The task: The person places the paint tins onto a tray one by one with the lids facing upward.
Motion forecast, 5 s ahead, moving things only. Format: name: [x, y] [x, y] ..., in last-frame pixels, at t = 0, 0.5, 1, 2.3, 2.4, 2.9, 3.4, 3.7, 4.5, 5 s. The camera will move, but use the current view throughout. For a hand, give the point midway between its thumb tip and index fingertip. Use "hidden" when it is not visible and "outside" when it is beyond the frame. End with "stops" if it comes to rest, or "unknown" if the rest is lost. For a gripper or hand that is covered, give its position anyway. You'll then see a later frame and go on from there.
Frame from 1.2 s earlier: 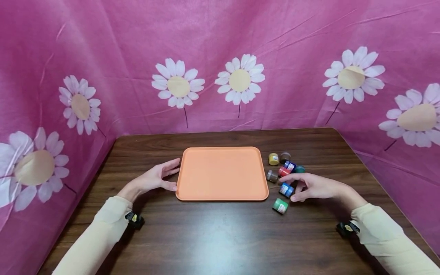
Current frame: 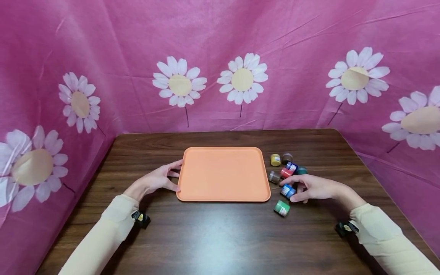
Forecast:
blue paint tin: [288, 192] [288, 191] [288, 190] [280, 179] [279, 179] [270, 176] [254, 171] [249, 170] [227, 169] [214, 162]
right hand: [291, 194] [292, 194] [293, 193] [286, 183] [284, 183] [274, 180] [259, 175] [253, 173] [230, 173] [215, 163]

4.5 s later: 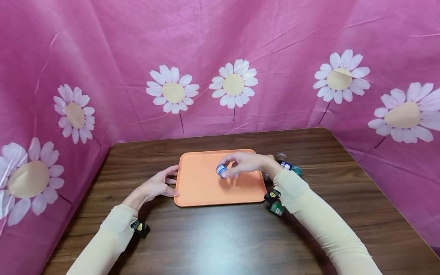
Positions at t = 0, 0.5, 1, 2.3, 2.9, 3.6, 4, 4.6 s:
blue paint tin: [222, 170] [209, 165] [200, 161] [193, 162] stops
right hand: [225, 175] [210, 166] [200, 160] [193, 160] stops

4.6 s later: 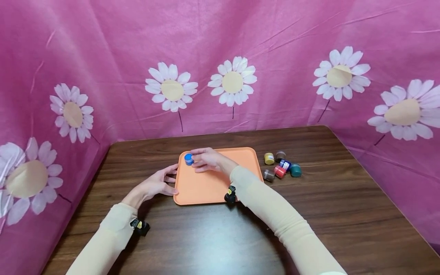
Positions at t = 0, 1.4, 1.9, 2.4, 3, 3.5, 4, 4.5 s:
right hand: [193, 156] [245, 160] [274, 172] [285, 191] [284, 205] [282, 207] stops

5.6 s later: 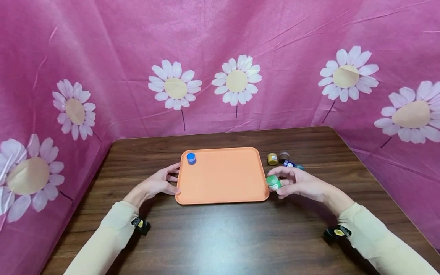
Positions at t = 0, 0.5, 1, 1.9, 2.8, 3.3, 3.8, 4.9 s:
light green paint tin: [274, 183] [263, 173] [253, 167] [232, 159] [218, 154] [212, 155] stops
right hand: [279, 186] [268, 177] [257, 169] [234, 160] [219, 155] [214, 157] [212, 157] [210, 158]

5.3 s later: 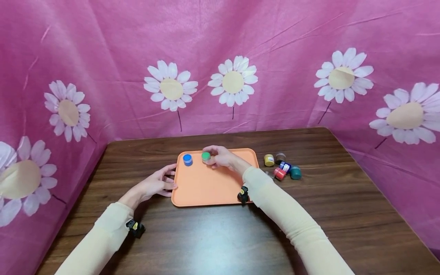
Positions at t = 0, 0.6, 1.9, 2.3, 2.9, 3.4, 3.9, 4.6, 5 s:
gray-brown paint tin: [269, 175] [269, 175] [269, 175] [269, 175] [269, 175] [269, 175] [269, 175] [269, 184] [270, 184]
right hand: [207, 158] [209, 158] [257, 154] [275, 167] [281, 175] [280, 181] [275, 182] [269, 188] [269, 187]

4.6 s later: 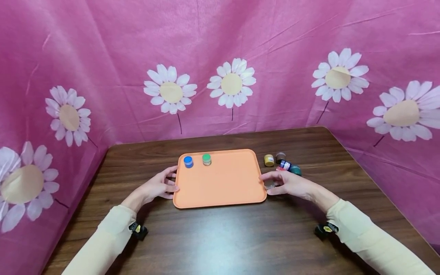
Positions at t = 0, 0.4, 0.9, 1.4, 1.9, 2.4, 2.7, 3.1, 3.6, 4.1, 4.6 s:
gray-brown paint tin: [269, 183] [270, 183] [271, 184] [272, 184] [272, 182] [269, 173] [269, 169] [267, 161] [263, 160] [252, 158] [244, 156]
right hand: [269, 188] [269, 187] [270, 185] [271, 184] [273, 179] [272, 174] [271, 172] [268, 162] [263, 160] [253, 158] [245, 156]

